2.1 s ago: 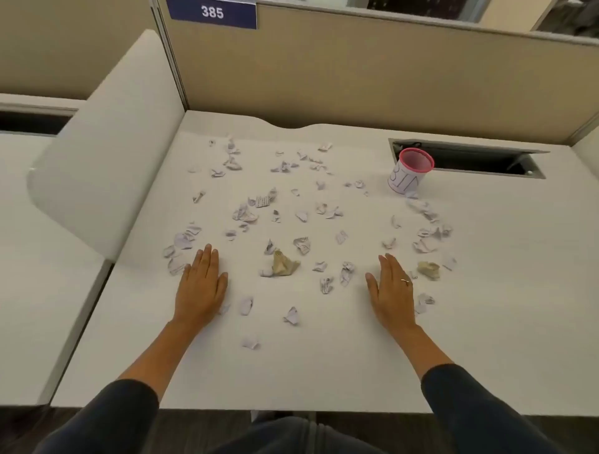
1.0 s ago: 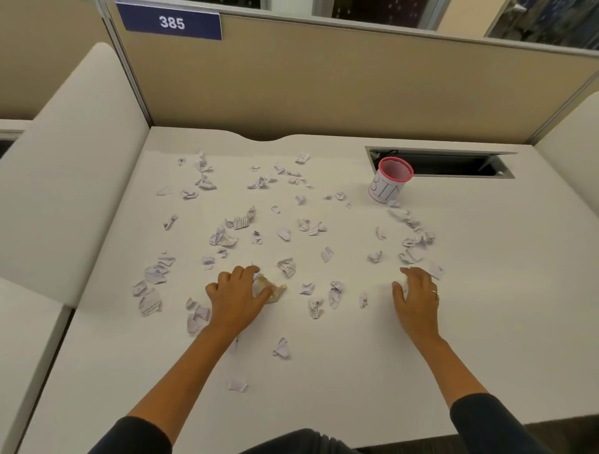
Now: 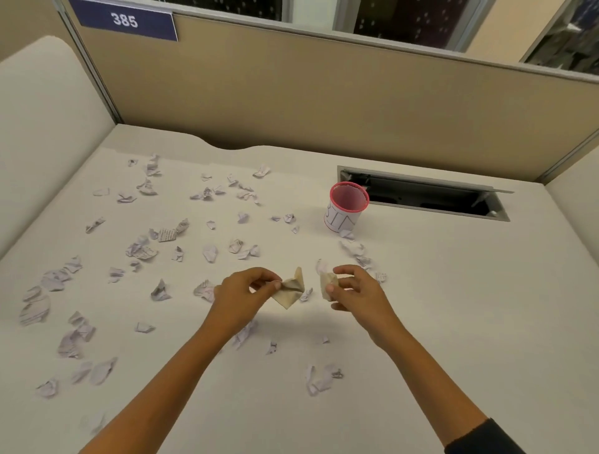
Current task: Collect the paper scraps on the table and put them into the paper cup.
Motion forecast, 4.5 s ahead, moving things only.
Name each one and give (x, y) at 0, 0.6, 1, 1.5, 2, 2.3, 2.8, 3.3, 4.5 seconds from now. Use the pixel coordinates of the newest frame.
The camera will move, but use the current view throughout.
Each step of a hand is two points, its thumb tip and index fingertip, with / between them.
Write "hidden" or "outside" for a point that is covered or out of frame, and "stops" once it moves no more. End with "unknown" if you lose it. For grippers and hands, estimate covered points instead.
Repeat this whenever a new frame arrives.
large crumpled brown paper: (290, 289) (316, 269) (358, 186) (346, 199) (346, 205) (346, 205) (346, 205) (346, 205) hidden
small crumpled brown paper: (328, 286) (324, 263) (364, 178) hidden hidden hidden hidden hidden hidden
bunch of white paper scraps: (356, 290) (356, 290) (356, 290) (356, 290) (356, 290) (350, 290) (349, 284) (351, 191) hidden
crumpled white paper scraps: (354, 249) (354, 249) (354, 249) (354, 249) (354, 249) (354, 249) (354, 249) (354, 249) (331, 252)
left hand: (279, 282)/(283, 284) (305, 258)/(307, 256) (295, 256)/(292, 237) (294, 263)/(291, 244) stops
right hand: (328, 284)/(331, 273) (317, 268)/(319, 256) (357, 186)/(362, 176) (349, 199)/(347, 184) (366, 242)/(370, 234) (340, 296)/(349, 269) (356, 273)/(351, 273) (355, 180)/(354, 177) (324, 259)/(330, 254)

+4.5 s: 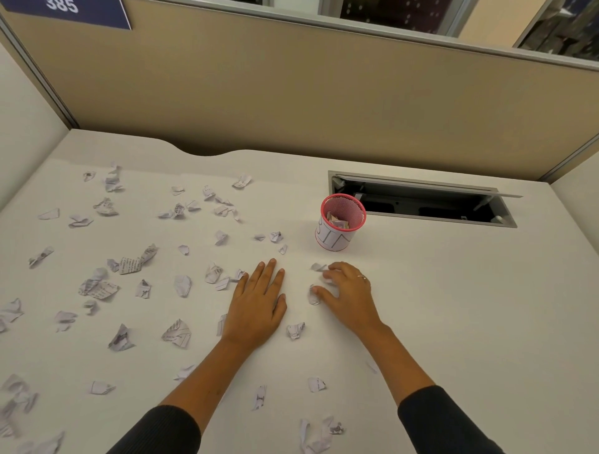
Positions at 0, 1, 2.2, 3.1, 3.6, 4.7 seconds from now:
crumpled white paper scraps: (325, 274) (306, 283) (338, 215) hidden hidden hidden
small oblong white scrap: (314, 297) (304, 286) hidden hidden hidden hidden
small crumpled white scrap: (295, 330) (295, 330) (295, 330) (310, 313) (340, 203) hidden
flat white paper scrap: (377, 357) (377, 357) (377, 357) (377, 357) (377, 357) (358, 378)
left hand: (281, 294)/(278, 270) (281, 294)/(278, 269) (280, 294)/(278, 270) (279, 294)/(277, 271) (278, 293)/(278, 271) (317, 384)/(320, 374)
right hand: (316, 287)/(323, 278) (306, 290)/(305, 273) (356, 207)/(347, 197) (309, 321)/(303, 311) (355, 206)/(349, 201) (366, 380)/(352, 367)

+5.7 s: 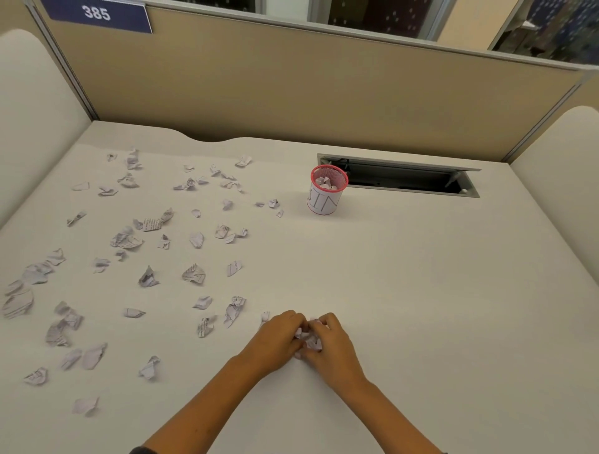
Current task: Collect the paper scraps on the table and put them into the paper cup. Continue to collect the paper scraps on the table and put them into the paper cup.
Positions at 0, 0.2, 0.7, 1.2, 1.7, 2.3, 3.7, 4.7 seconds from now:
cluster of torn white scraps: (309, 340) (304, 328) (346, 224) (324, 169) (326, 177) hidden hidden hidden
narrow white paper scrap: (266, 318) (267, 318) (271, 318) (274, 318) (275, 315) (280, 293) hidden hidden
long crumpled printed scrap: (234, 310) (234, 310) (234, 310) hidden hidden (272, 295) (231, 290) (207, 294)
left hand: (302, 334)/(302, 335) (291, 328)/(302, 319) (277, 317)/(277, 309) (273, 310)/(279, 307) (275, 306)/(280, 301) (267, 274)/(269, 270) (235, 270)/(239, 279) (205, 274)/(204, 280)
right hand: (294, 347)/(301, 332) (304, 332)/(304, 331) (337, 221)/(334, 224) (329, 173)/(324, 169) (325, 198)/(316, 193) (281, 287)/(277, 279) (223, 288)/(229, 266) (207, 291)/(214, 268)

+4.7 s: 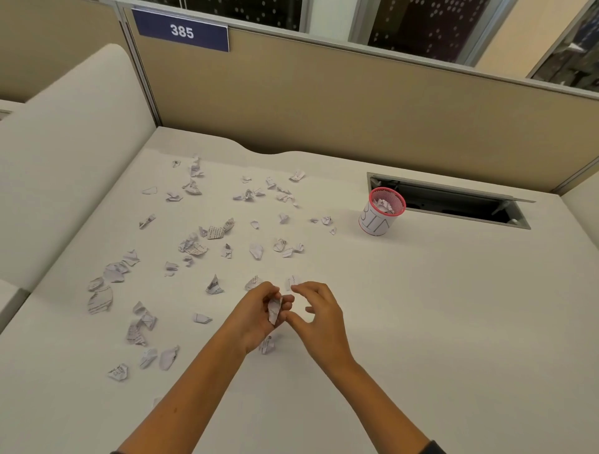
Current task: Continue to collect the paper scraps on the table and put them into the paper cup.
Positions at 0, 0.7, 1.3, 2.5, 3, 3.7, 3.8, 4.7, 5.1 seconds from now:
long crumpled printed scrap: (274, 309) (315, 325) (314, 333) (309, 331) (313, 332) (308, 334) (308, 335) (328, 316) (387, 236)
crumpled printed scrap: (267, 345) (267, 345) hidden (314, 328) (315, 331) (312, 332) (311, 332) (329, 316) (389, 235)
small angular white scrap: (262, 315) (262, 315) (269, 315) (269, 327) (310, 328) (312, 329) (311, 329) (328, 313) (387, 234)
triangular printed scrap: (253, 284) (253, 284) (253, 284) (253, 284) (253, 284) (263, 287) (265, 288) (330, 314) (389, 234)
left hand: (279, 291)/(281, 297) (265, 323)/(266, 302) (270, 317)/(266, 320) (272, 328)/(265, 323) (313, 334)/(299, 330) (270, 288)/(267, 281) (265, 288)/(267, 283) (309, 283)/(323, 267) (280, 273)/(282, 263)
right hand: (283, 309)/(288, 287) (320, 310)/(309, 313) (322, 316)/(311, 319) (312, 316)/(303, 319) (316, 312)/(303, 319) (316, 314)/(302, 321) (316, 315)/(302, 321) (331, 294)/(321, 296) (392, 212)/(385, 214)

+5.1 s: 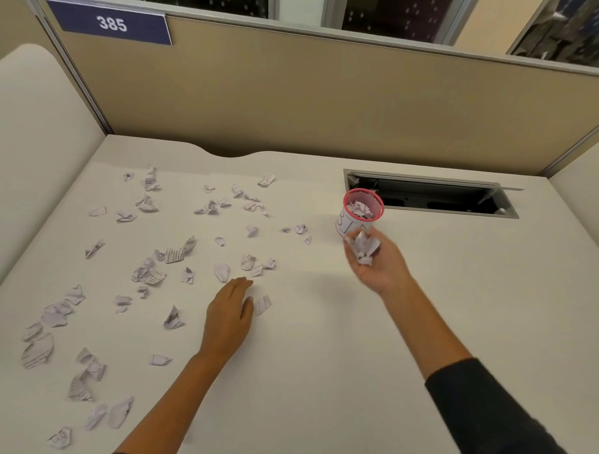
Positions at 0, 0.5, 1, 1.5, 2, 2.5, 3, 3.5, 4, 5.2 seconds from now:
long crumpled printed scrap: (363, 246) (363, 204) hidden hidden hidden hidden hidden hidden hidden hidden
flat lined paper scrap: (262, 304) (262, 304) (259, 298) (250, 291) (245, 292) (245, 291) (245, 291) (244, 290) (243, 292) hidden
bunch of small white scraps: (256, 265) (256, 265) (256, 265) (256, 265) (251, 265) (271, 261) (265, 254) (283, 259) (358, 199) hidden
tiny crumpled white scrap: (300, 228) (300, 228) (300, 228) (276, 241) (253, 254) (264, 245) (261, 249) hidden hidden hidden
left hand: (247, 298)/(249, 285) (260, 303)/(256, 290) (255, 296)/(253, 295) (243, 292)/(247, 289) (239, 291)/(240, 285) (239, 291)/(240, 281) (239, 291)/(241, 283) (239, 292)/(242, 283) (252, 289)/(246, 280) (179, 306)/(170, 289)
right hand: (366, 221)/(358, 225) (382, 163)/(361, 181) (302, 238)/(310, 221) (254, 252)/(266, 232) (251, 267)/(247, 260) (287, 260)/(294, 242) (258, 271)/(262, 245) (276, 260)/(273, 261) (355, 199)/(356, 195) (227, 294)/(216, 277)

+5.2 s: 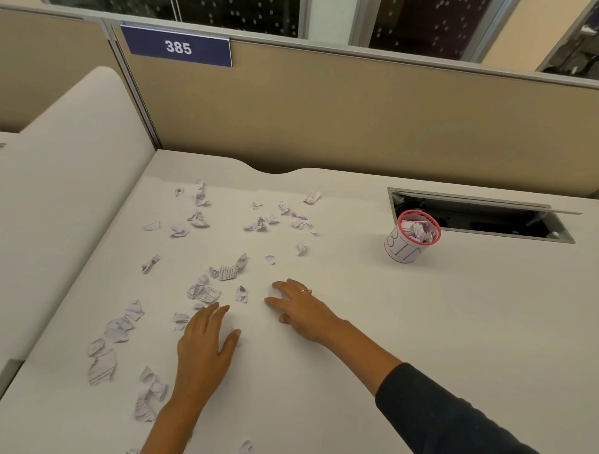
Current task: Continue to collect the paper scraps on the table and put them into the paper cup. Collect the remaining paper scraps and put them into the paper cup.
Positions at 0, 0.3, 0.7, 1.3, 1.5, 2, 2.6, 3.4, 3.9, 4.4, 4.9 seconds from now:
flat lined paper scrap: hidden hidden (306, 337) (422, 223) hidden hidden hidden hidden hidden hidden hidden
oval white paper scrap: (275, 295) (287, 313) (307, 336) (422, 224) (416, 226) hidden hidden hidden hidden hidden hidden
folded printed scrap: (312, 198) (312, 198) (312, 198) (312, 198) (312, 198) (312, 198) (312, 198) (293, 241) (294, 244) (280, 253) (286, 251)
small torn white scraps: (301, 225) (301, 225) (301, 225) (301, 225) (301, 225) (301, 225) (301, 225) (299, 244) (306, 249) (288, 251) (289, 252)
small white paper wad: (301, 249) (301, 249) (301, 249) (301, 249) (301, 249) (301, 249) (301, 249) (301, 249) (304, 260) (284, 255) (287, 253)
left hand: (240, 328)/(228, 309) (255, 342)/(241, 315) (256, 341)/(243, 317) (249, 328)/(243, 306) (249, 328)/(242, 306) (248, 326)/(232, 293) (247, 307)/(236, 298) (246, 314)/(237, 292) stops
right hand: (281, 315)/(269, 297) (300, 329)/(281, 311) (316, 333)/(309, 333) (419, 223)/(421, 220) (421, 228)/(414, 215) (353, 235)/(345, 224) (304, 211)/(324, 197) (295, 240)/(297, 242) (299, 278)/(306, 230) (269, 268)/(284, 243) (286, 257)/(288, 258)

